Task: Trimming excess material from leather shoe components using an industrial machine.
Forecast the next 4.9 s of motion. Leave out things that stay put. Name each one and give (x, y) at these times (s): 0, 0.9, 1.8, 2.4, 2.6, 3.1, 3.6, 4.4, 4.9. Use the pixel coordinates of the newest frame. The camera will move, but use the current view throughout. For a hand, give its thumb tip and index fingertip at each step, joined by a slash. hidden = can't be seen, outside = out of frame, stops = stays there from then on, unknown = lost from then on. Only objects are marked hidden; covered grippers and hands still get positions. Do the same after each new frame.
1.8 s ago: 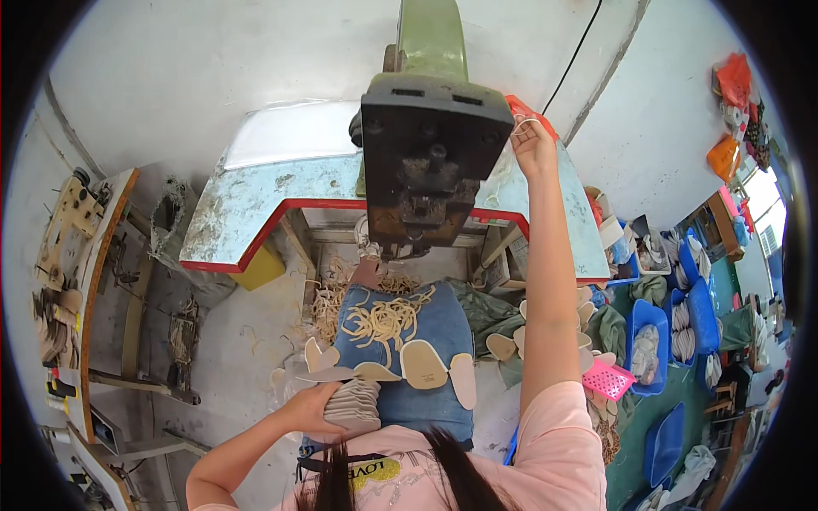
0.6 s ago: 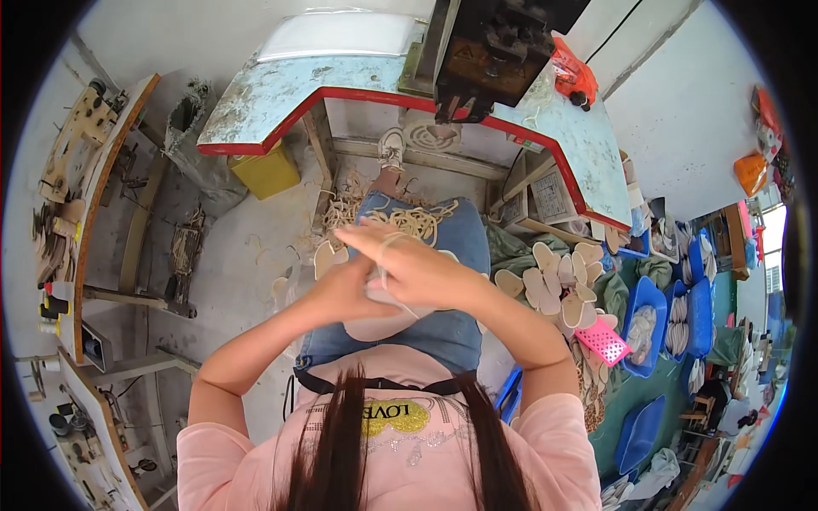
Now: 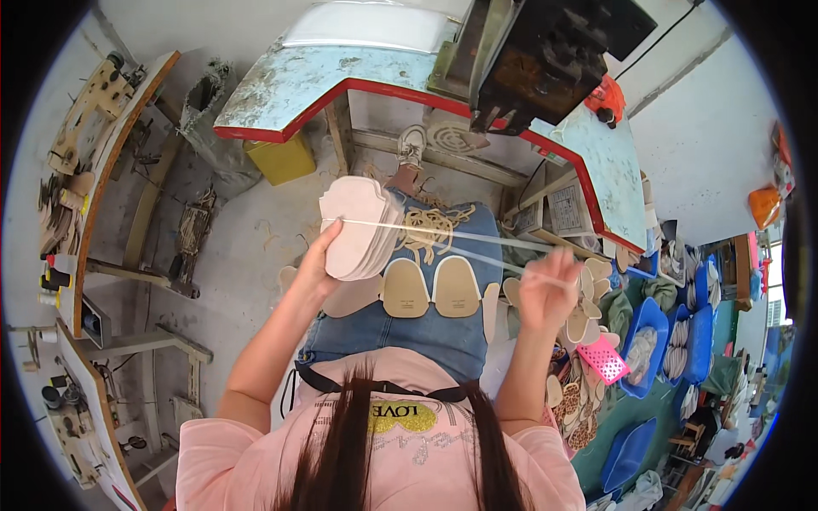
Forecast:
stack of beige leather pieces: (359, 227) (339, 369) (304, 298) (295, 318) (295, 306) stops
white rubber band: (447, 239) (355, 344) (307, 301) hidden hidden hidden hidden hidden hidden
beige leather shoe piece: hidden hidden hidden hidden hidden (400, 292) (440, 226) (499, 174) (466, 155)
beige leather shoe piece: hidden hidden hidden hidden hidden hidden (471, 289) (509, 249) (466, 237)
left hand: (336, 222)/(356, 218) (362, 364)/(376, 330) (287, 295)/(309, 292) (294, 330)/(274, 315) (297, 311)/(274, 290) (369, 295)/(362, 239) (427, 220)/(429, 216) (482, 162)/(486, 166) (457, 149)/(450, 159)
right hand: (566, 268)/(547, 255) (366, 384)/(332, 353) (340, 255)/(349, 242) (341, 280)/(348, 260) (336, 280)/(340, 263) (406, 272)/(387, 257) (492, 281)/(487, 256) (540, 250)/(534, 234) (498, 243)/(496, 245)

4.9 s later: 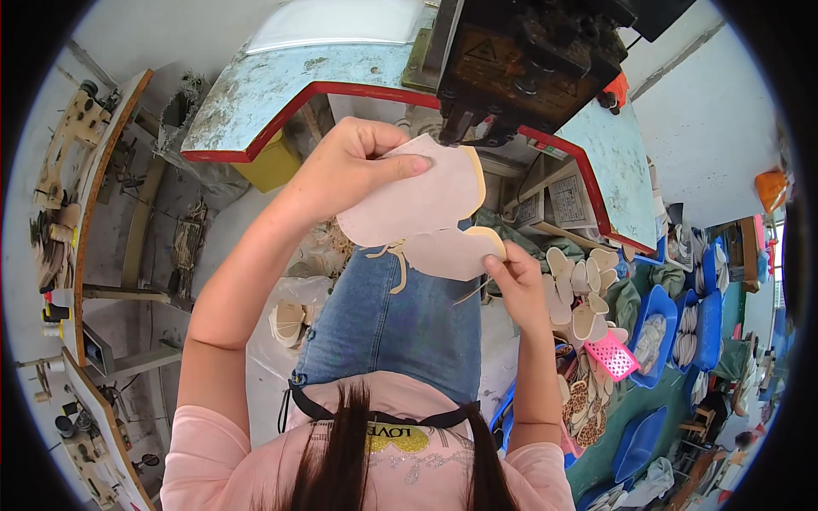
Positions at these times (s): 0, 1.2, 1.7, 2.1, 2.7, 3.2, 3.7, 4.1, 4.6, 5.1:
beige leather shoe piece: (415, 192) (454, 202) (395, 225) (387, 297) (387, 297) (387, 297) (387, 297) (387, 297) hidden hidden
beige leather shoe piece: (452, 253) (530, 173) (499, 197) (472, 202) (413, 199) (449, 212) (462, 205) (395, 173) (385, 296) (385, 296)
beige leather shoe piece: hidden hidden hidden hidden (446, 259) (544, 230) (543, 177) (508, 189) (460, 198) (420, 202)
left hand: (425, 163)/(419, 173) (419, 220)/(429, 202) (373, 204)/(380, 192) (403, 221)/(407, 209) (419, 179)/(427, 176) (430, 190)/(439, 185) (432, 222)/(442, 205) (364, 164)/(374, 149) (409, 215)/(410, 205) (424, 177)/(430, 178)
right hand: (488, 258)/(487, 261) (533, 94)/(523, 88) (517, 137)/(516, 140) (514, 164)/(513, 163) (475, 248)/(468, 234) (552, 186)/(551, 183) (535, 101)/(529, 92) (513, 121)/(517, 123) (498, 164)/(508, 174) (490, 243)/(484, 233)

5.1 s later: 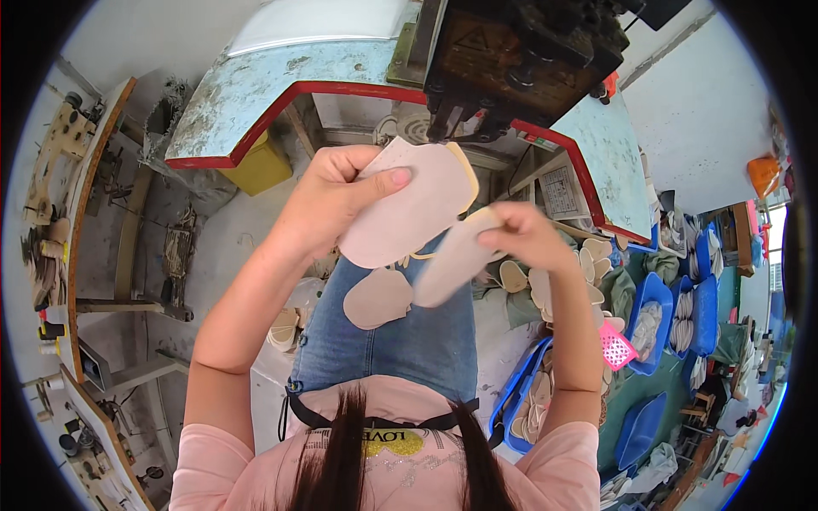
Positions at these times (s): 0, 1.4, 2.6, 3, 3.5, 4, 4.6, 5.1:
beige leather shoe piece: (409, 202) (378, 297) (377, 297) (377, 297) hidden hidden hidden hidden
beige leather shoe piece: (458, 258) (490, 201) (422, 209) (446, 205) (380, 304) stops
beige leather shoe piece: hidden hidden (534, 200) (525, 170) (481, 193) (414, 194) (425, 209) (421, 199)
beige leather shoe piece: hidden hidden hidden hidden hidden (439, 252) (534, 199) (516, 175)
left hand: (412, 176)/(419, 176) (380, 266)/(387, 249) (397, 189)/(407, 181) (412, 220)/(419, 199) (385, 269)/(394, 256) (427, 171)/(431, 174) (405, 194)/(416, 182) (386, 204)/(395, 188)
right hand: (483, 241)/(475, 230) (492, 145)/(497, 133) (538, 148)/(538, 145) (519, 91)/(520, 87) (500, 148)/(506, 138) (455, 195)/(458, 178) (530, 150)/(534, 141) (508, 100)/(502, 86)

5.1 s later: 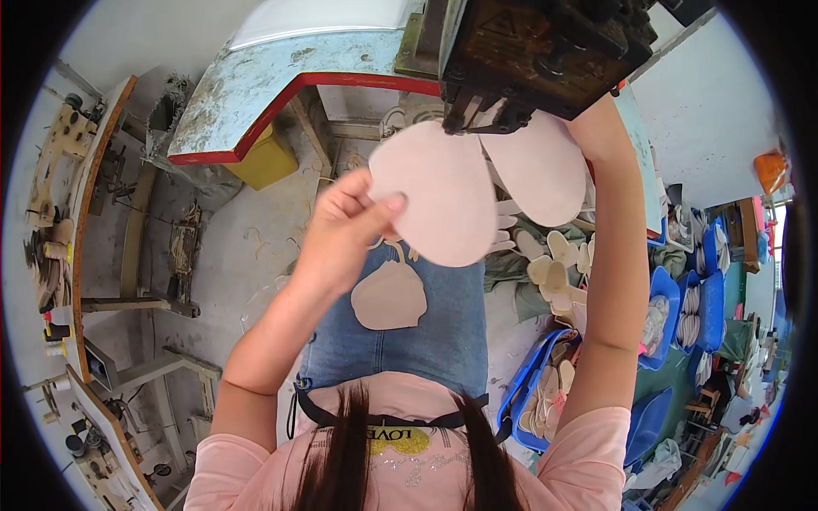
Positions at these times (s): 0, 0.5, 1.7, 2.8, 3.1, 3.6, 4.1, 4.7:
beige leather shoe piece: (436, 192) (407, 210) (387, 298) (387, 298) (387, 298) hidden hidden hidden
beige leather shoe piece: (537, 169) (511, 206) (443, 191) (463, 195) (386, 160) (388, 299) stops
beige leather shoe piece: hidden hidden hidden (544, 162) (517, 183) (461, 184) (422, 198) (451, 203)
beige leather shoe piece: hidden hidden hidden hidden hidden hidden (473, 256) (557, 174)
left hand: (399, 197)/(408, 181) (368, 196)/(375, 174) (452, 165)/(453, 169) (427, 211)/(433, 192) (361, 142)/(368, 123) (411, 215)/(409, 199) (430, 170)/(433, 173) (418, 208)/(427, 192)
right hand: (524, 91)/(517, 77) (503, 141)/(521, 148) (486, 159)/(489, 154) (529, 70)/(523, 58) (522, 108)/(517, 94) (502, 150)/(513, 159) (498, 239)/(493, 225) (540, 106)/(536, 98)

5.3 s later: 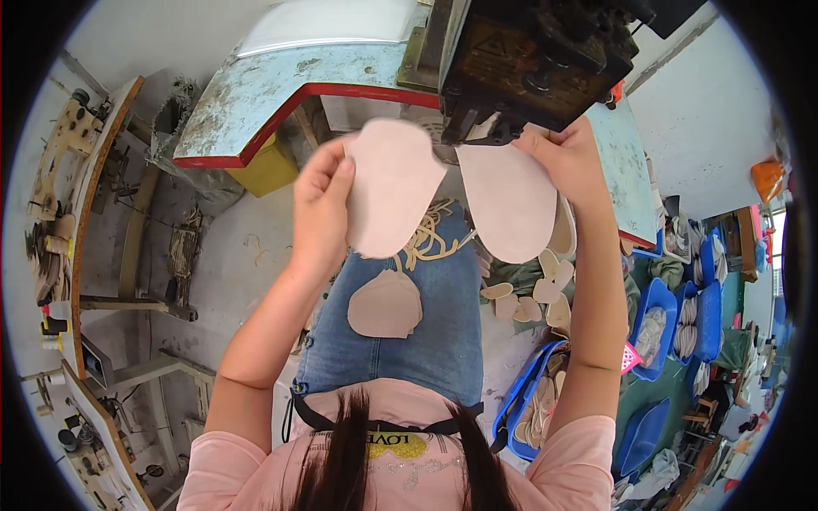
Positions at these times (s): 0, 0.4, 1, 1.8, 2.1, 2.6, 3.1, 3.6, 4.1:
beige leather shoe piece: (392, 188) (390, 306) (391, 306) (391, 306) (391, 306) hidden hidden hidden hidden
beige leather shoe piece: (509, 197) (479, 204) (419, 202) (460, 207) (422, 195) (389, 305) stops
beige leather shoe piece: hidden hidden (446, 264) (542, 177) (531, 176) (489, 201) (431, 202) (451, 214) (459, 202)
beige leather shoe piece: hidden hidden hidden hidden hidden hidden (456, 263) (543, 220) (534, 172)
left hand: (351, 161)/(361, 144) (387, 268)/(386, 247) (428, 173)/(435, 175) (426, 219)/(434, 202) (382, 190)/(388, 173) (392, 275)/(396, 260) (442, 167)/(443, 177) (425, 188)/(432, 190) (425, 220)/(433, 200)
right hand: (512, 134)/(516, 127) (501, 158)/(512, 162) (472, 252)/(465, 237) (535, 101)/(528, 93) (519, 96)/(513, 85) (509, 150)/(515, 153) (464, 201)/(466, 188) (545, 177)/(547, 173) (522, 91)/(518, 86)

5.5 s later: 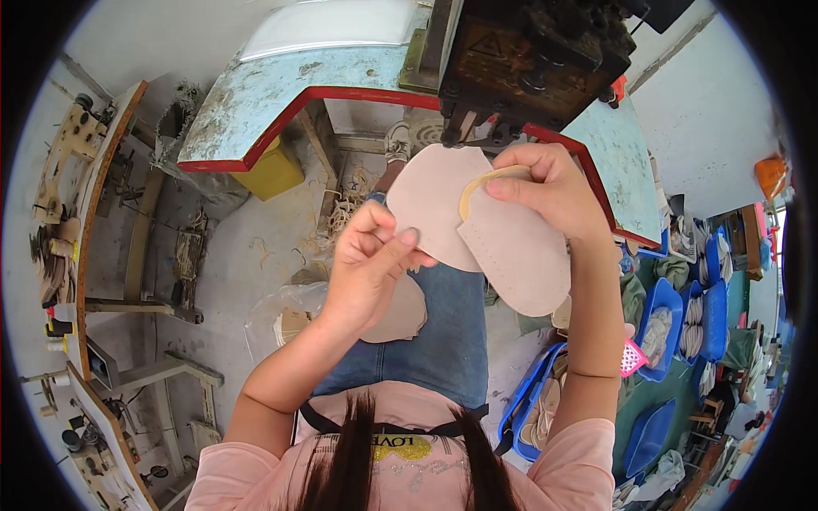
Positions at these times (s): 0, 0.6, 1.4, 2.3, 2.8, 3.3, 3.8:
beige leather shoe piece: (437, 204) (387, 310) (387, 310) (387, 310) hidden hidden hidden
beige leather shoe piece: (515, 245) (456, 202) (454, 222) (443, 207) (393, 310) stops
beige leather shoe piece: hidden hidden (530, 257) (529, 177) (487, 206) (430, 201) (448, 220)
beige leather shoe piece: hidden hidden hidden hidden hidden (442, 258) (543, 232)
left hand: (404, 229)/(393, 224) (400, 253)/(399, 236) (444, 197)/(454, 192) (412, 216)/(422, 204) (395, 291)/(398, 278) (442, 173)/(445, 176) (426, 189)/(435, 185)
right hand: (488, 194)/(490, 184) (496, 156)/(506, 170) (544, 222)/(537, 216) (522, 100)/(519, 98) (505, 154)/(511, 147) (471, 195)/(472, 189) (548, 192)/(546, 184)

